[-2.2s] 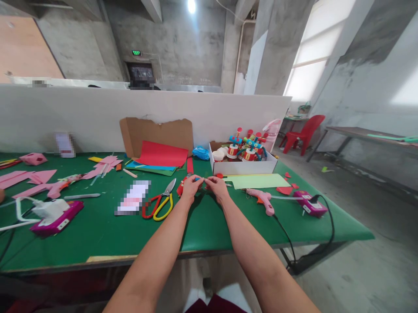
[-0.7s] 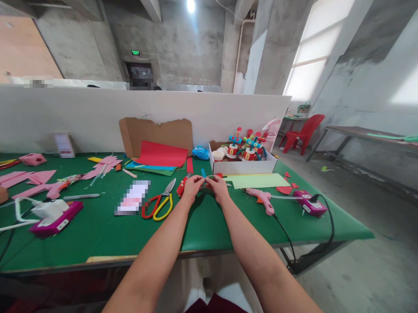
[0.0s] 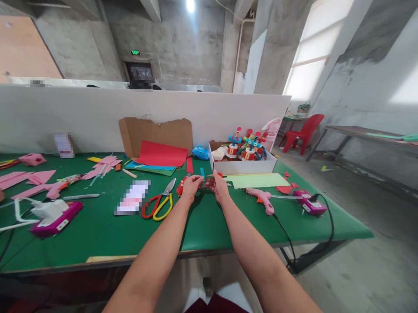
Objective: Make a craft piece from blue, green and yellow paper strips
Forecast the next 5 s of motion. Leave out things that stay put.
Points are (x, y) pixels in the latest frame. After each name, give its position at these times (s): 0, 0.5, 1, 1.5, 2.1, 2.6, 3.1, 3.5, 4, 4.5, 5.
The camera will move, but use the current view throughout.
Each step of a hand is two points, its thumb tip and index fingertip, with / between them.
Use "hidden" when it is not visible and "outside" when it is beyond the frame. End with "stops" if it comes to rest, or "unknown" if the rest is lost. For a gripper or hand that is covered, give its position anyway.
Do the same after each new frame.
small blue paper strip: (202, 173) (203, 173) (204, 174) (208, 173) (205, 174) (207, 174) (212, 174) (211, 177) (211, 177) (210, 176) (206, 178)
right hand: (211, 170)/(209, 176) (204, 177)/(207, 177) (204, 177)/(206, 178) (207, 175)/(209, 175) (204, 176)/(206, 178) (204, 177)/(207, 179) (207, 175)/(211, 177) (204, 178)/(207, 179) (205, 177)/(207, 179) (210, 172)/(210, 178) (205, 176)/(207, 177)

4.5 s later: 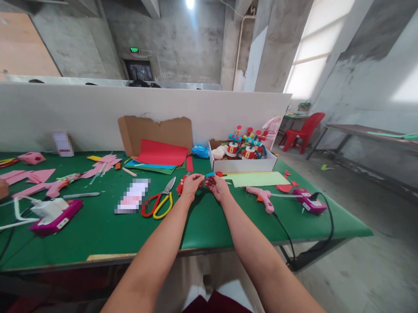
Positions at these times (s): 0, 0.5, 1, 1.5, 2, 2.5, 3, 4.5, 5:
right hand: (210, 171)/(209, 176) (205, 174)/(207, 176) stops

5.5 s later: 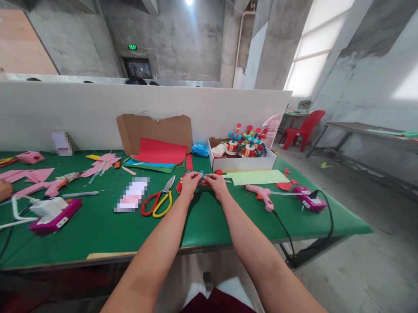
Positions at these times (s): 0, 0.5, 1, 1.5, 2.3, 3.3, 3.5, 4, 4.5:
right hand: (202, 176)/(204, 177) (203, 174)/(206, 175) (208, 170)/(209, 174) (204, 174)/(206, 175) stops

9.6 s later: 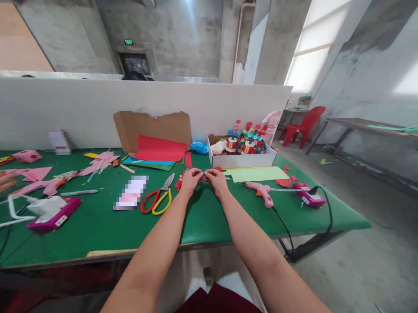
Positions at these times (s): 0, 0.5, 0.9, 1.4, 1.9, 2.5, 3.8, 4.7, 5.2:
right hand: (203, 171)/(205, 172) (203, 171)/(204, 172) (203, 170)/(206, 172) (203, 172)/(206, 173) (204, 172)/(206, 173) (203, 172)/(205, 171) (202, 173)/(205, 174) (205, 172)/(206, 169) (264, 200)/(268, 204)

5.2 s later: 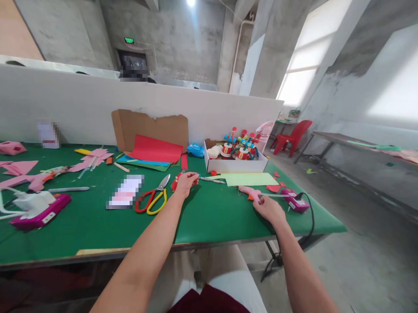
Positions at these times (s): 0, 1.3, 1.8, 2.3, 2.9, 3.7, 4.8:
pink hot glue gun: (252, 194) (219, 178) stops
right hand: (255, 203)/(258, 207) (215, 183)/(214, 183) (215, 186)/(213, 177) stops

